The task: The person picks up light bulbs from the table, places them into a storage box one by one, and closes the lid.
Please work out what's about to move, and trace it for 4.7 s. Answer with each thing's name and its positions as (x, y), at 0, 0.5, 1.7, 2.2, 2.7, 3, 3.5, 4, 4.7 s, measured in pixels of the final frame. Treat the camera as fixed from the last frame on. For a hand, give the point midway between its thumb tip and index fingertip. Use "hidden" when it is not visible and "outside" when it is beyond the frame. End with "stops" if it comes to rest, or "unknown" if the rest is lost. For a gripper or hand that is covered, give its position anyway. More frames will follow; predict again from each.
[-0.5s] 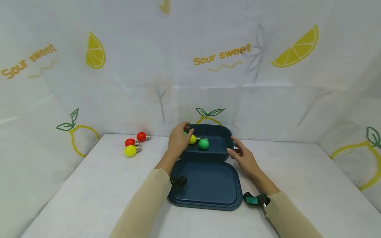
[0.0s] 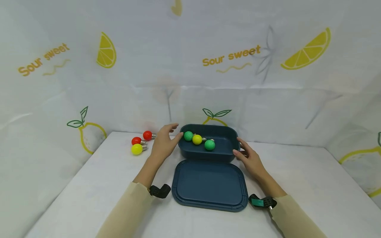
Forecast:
yellow light bulb: (138, 149) hidden (139, 146) (140, 147) (142, 147) (144, 147) (146, 147) (150, 148) (156, 150)
left hand: (184, 129) (161, 126) (148, 142) (148, 145) (150, 146) (154, 147) (155, 148) (159, 147) (164, 148)

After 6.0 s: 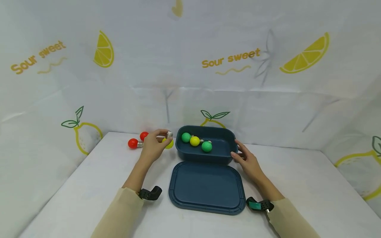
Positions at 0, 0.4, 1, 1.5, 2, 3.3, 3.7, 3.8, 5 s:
yellow light bulb: (168, 142) (179, 139) (194, 136) (199, 141) (198, 146) (199, 147) (198, 147) (198, 147) (205, 145)
left hand: (175, 136) (185, 131) (200, 129) (204, 135) (203, 140) stops

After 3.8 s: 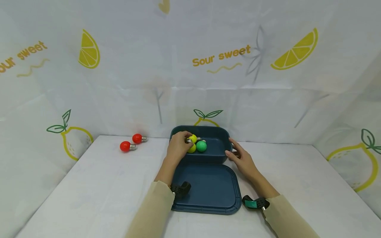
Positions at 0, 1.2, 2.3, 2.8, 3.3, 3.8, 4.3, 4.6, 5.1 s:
red light bulb: (127, 147) (127, 147) (127, 147) (127, 145) (126, 144) (128, 147) (130, 148) (132, 149) (134, 142)
left hand: (197, 140) (197, 138) (158, 134) (141, 136) (137, 142) (137, 146) (139, 148) (140, 148) (144, 139)

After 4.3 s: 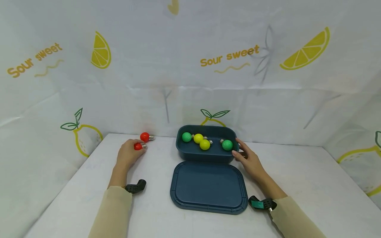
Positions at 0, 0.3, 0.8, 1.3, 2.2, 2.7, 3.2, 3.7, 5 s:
red light bulb: (139, 146) (141, 147) (143, 140) (145, 137) (158, 134) (171, 137) (180, 138) (188, 136) (196, 144)
left hand: (147, 146) (147, 146) (151, 138) (156, 133) (168, 131) (178, 131) (184, 131) (193, 128) (201, 138)

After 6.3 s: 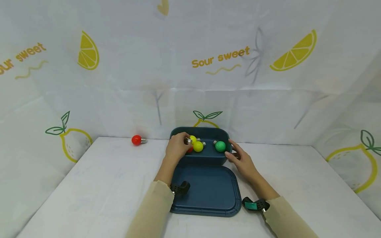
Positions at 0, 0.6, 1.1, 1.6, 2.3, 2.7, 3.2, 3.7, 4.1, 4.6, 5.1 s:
red light bulb: (138, 140) (138, 140) (138, 140) (140, 141) (142, 141) (143, 142) (143, 140) (147, 139) (152, 134) (160, 132) (169, 134)
left hand: (195, 142) (195, 139) (176, 128) (152, 132) (150, 140) (152, 141) (151, 138) (152, 131) (157, 128) (165, 124) (175, 126)

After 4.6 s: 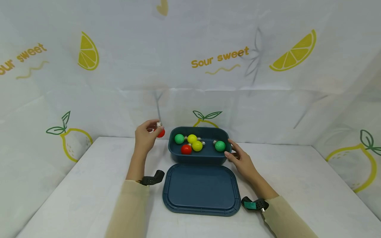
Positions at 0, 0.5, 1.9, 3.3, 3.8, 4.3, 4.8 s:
red light bulb: (160, 132) (169, 134) (179, 146) stops
left hand: (165, 124) (174, 126) (185, 140) (185, 141) (185, 141) (182, 137) (164, 144)
right hand: (232, 146) (231, 146) (232, 146) (232, 146) (232, 146) (236, 146) (240, 159)

